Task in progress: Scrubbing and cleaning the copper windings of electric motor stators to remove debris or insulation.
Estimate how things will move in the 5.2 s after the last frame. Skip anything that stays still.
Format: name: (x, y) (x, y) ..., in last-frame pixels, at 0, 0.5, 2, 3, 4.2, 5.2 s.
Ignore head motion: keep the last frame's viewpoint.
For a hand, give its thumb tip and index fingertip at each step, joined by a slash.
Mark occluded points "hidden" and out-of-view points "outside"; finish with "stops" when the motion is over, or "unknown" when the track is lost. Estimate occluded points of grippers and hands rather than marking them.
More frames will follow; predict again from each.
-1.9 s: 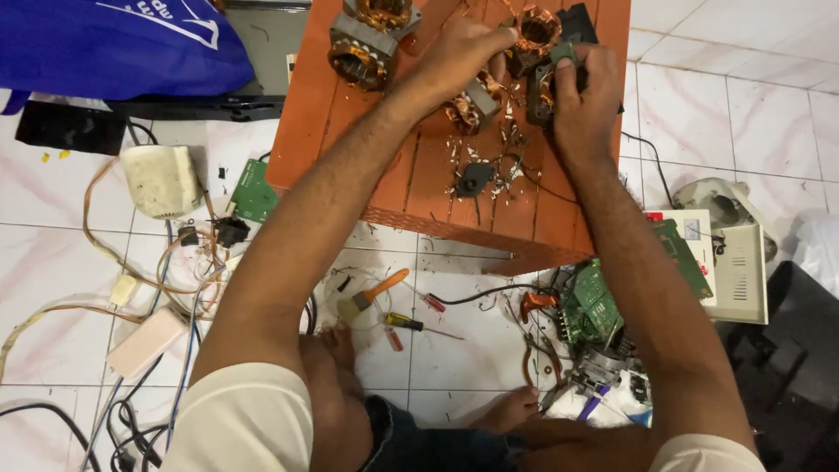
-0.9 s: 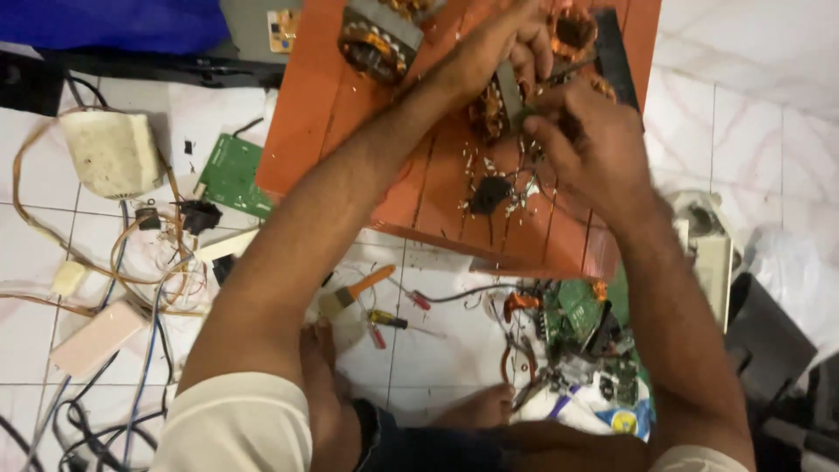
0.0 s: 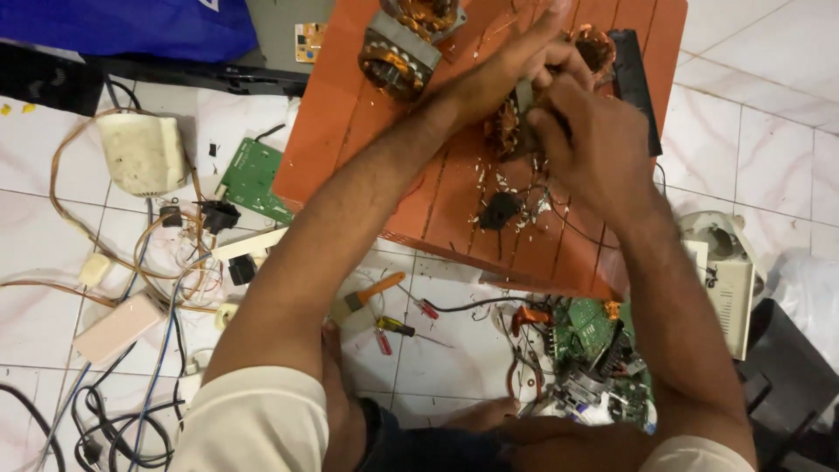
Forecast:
green scouring pad: (531, 115) hidden hidden hidden (721, 139) (546, 91)
copper-wound motor stator: (516, 121) (515, 117) (468, 111) (488, 119) (535, 118) (538, 122)
left hand: (551, 17)/(591, 94) (543, 51)/(566, 65) (505, 43)/(518, 75) (536, 50)/(537, 90) (575, 40)/(584, 64) (573, 38)/(600, 77)
right hand: (543, 121)/(552, 117) (542, 95)/(542, 80) (518, 109)/(527, 86) (532, 110)/(527, 108) (564, 127)/(571, 137) (562, 78)/(559, 97)

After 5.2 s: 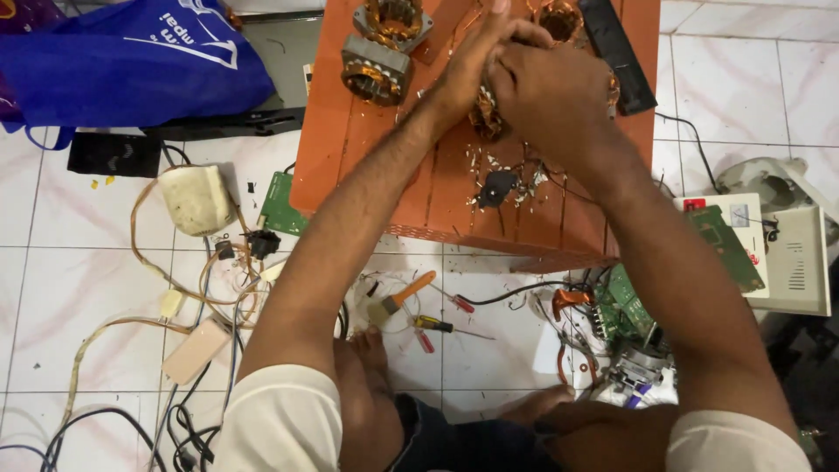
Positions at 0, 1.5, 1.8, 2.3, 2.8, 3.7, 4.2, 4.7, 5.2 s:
green scouring pad: (494, 72) hidden (583, 64) (608, 67) (626, 63) (628, 55) (630, 35) (538, 96) (509, 121)
copper-wound motor stator: (488, 105) (503, 107) (496, 92) (475, 35) (464, 45) (453, 50) stops
copper-wound motor stator: (608, 89) (608, 89) (608, 89) (608, 89) (608, 89) (574, 93) (543, 110) (490, 127) (479, 123)
left hand: (496, 16)/(550, 44) (486, 135)/(516, 80) (485, 120)/(495, 77) (481, 44)/(457, 27) (484, 40)/(460, 14) (548, 111)/(584, 75) (557, 50)/(570, 34) (508, 22)/(535, 60) (473, 16)/(532, 55)
right hand: (505, 56)/(510, 75) (608, 80)/(616, 77) (590, 73)/(609, 84) (620, 77)/(626, 89) (635, 73)/(644, 95) (633, 45)/(628, 76) (635, 26)/(635, 55) (541, 95)/(554, 126) (513, 122)/(539, 150)

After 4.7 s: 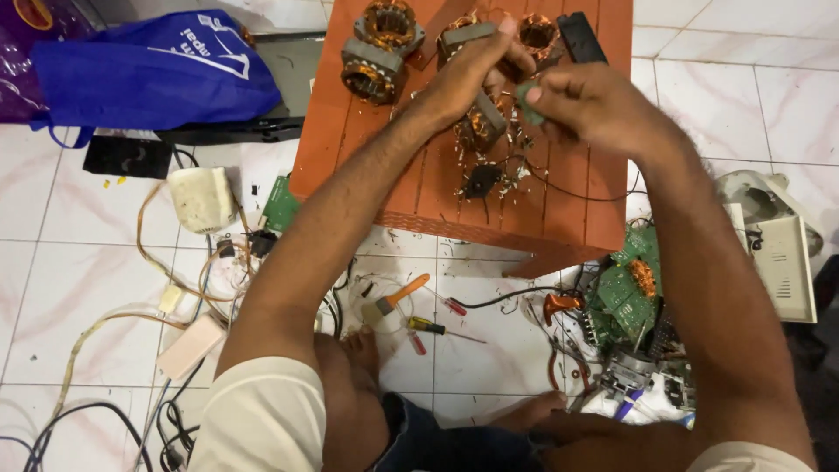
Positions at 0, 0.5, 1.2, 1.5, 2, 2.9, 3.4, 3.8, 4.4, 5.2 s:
green scouring pad: (528, 101) (502, 123) (492, 115) (489, 108) (491, 114) (466, 249) (439, 402) (439, 392) (588, 68) (610, 69)
copper-wound motor stator: (482, 121) (475, 116) (470, 128) (469, 126) (469, 125) (513, 133) (536, 130) (521, 90) (540, 93) (545, 91)
left hand: (500, 33)/(527, 72) (469, 25)/(524, 66) (487, 43)/(527, 85) (487, 40)/(524, 76) (486, 37)/(524, 78) (535, 68)/(560, 94) (552, 73)/(577, 85) (547, 58)/(556, 83) (537, 66)/(542, 37) (549, 115)/(560, 73)
right hand: (531, 100)/(543, 128) (506, 123)/(530, 149) (501, 117)/(523, 140) (492, 110)/(519, 134) (504, 114)/(519, 131) (491, 334)/(516, 338) (490, 371)/(523, 399) (499, 390)/(523, 395) (601, 70)/(602, 94) (620, 64)/(607, 70)

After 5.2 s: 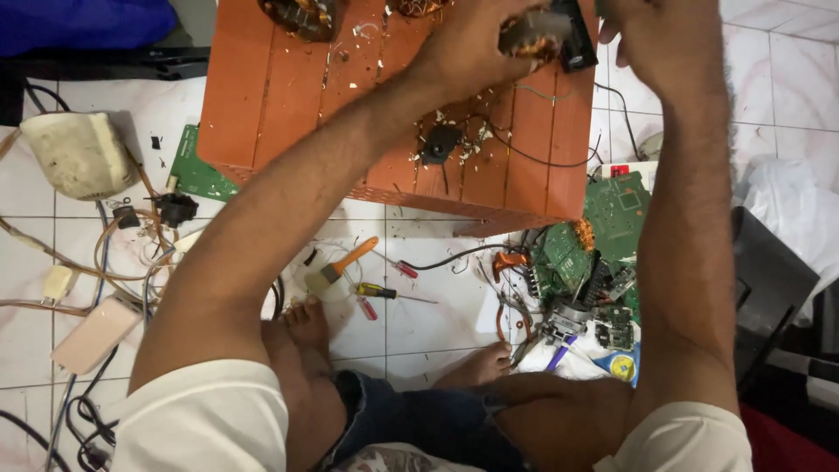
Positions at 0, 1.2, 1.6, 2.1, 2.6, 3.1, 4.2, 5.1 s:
green scouring pad: (604, 10) (578, 33) (535, 35) (522, 28) (495, 53) (527, 32) (516, 26) (510, 39)
copper-wound motor stator: (534, 33) (504, 44) (497, 57) (498, 54) (489, 65) (503, 55) stops
left hand: (532, 64)/(549, 11) (511, 89)/(509, 28) (509, 99)/(509, 14) (507, 88)/(509, 54) (505, 91)/(520, 38) (509, 92)/(523, 17) (509, 85)/(512, 20) (498, 84)/(514, 18)
right hand: (616, 5)/(600, 12) (593, 6)/(582, 37) (554, 33)/(542, 44) (540, 31)/(545, 38) (507, 54)/(518, 68) (541, 41)/(551, 53) (532, 30)/(539, 36) (525, 39)/(533, 36)

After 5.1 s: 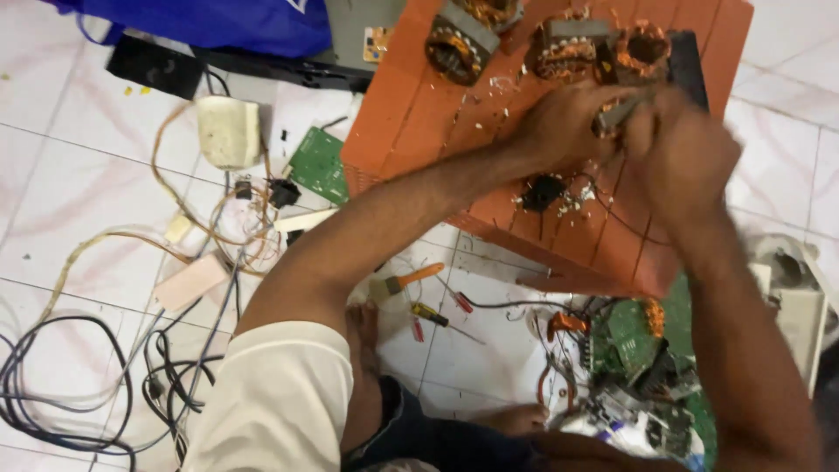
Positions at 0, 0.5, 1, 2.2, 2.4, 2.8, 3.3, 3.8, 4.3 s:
green scouring pad: (631, 108) (657, 86) (627, 108) (629, 104) (610, 121) (649, 88) (605, 114) hidden hidden
left hand: (606, 145)/(637, 91) (630, 144)/(633, 100) (610, 154)/(628, 100) (613, 151)/(631, 100) (618, 134)/(632, 121) (614, 142)/(628, 92) (612, 131)/(632, 106) (616, 129)/(621, 110) (630, 133)/(629, 86)
right hand: (646, 111)/(653, 110) (670, 94)/(685, 111) (646, 106)/(649, 119) (647, 102)/(657, 114) (622, 117)/(625, 135) (660, 90)/(673, 108) (615, 112)/(626, 121) (626, 92)/(639, 103) (656, 78)/(671, 101)

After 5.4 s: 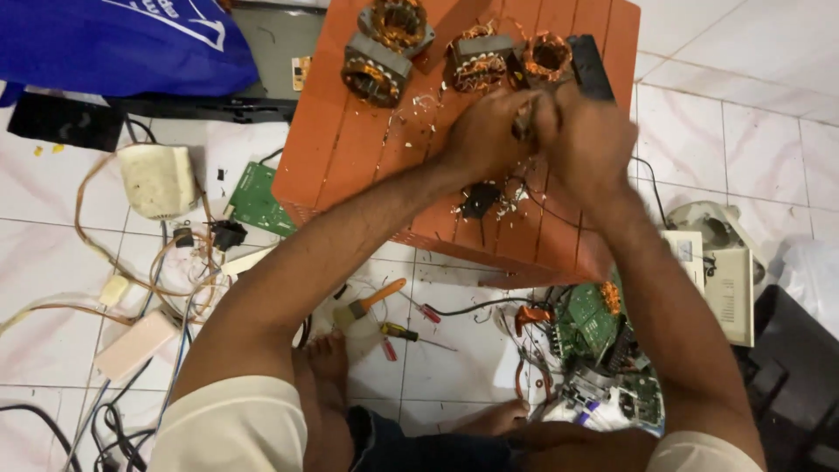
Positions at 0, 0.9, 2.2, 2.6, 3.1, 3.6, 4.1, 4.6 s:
green scouring pad: hidden (536, 104) (555, 90) (525, 117) (562, 82) (519, 116) (524, 108) (542, 98)
left hand: (534, 135)/(539, 124) (540, 140)/(543, 87) (533, 143)/(540, 92) (531, 136)/(550, 109) (531, 142)/(543, 83) (537, 125)/(540, 115) (534, 126)/(547, 95) (536, 145)/(540, 85)
right hand: (548, 96)/(563, 110) (553, 93)/(561, 101) (569, 86)/(578, 109) (536, 119)/(543, 132) (574, 83)/(581, 108) (532, 118)/(538, 136) (533, 108)/(542, 129) (554, 96)/(562, 110)

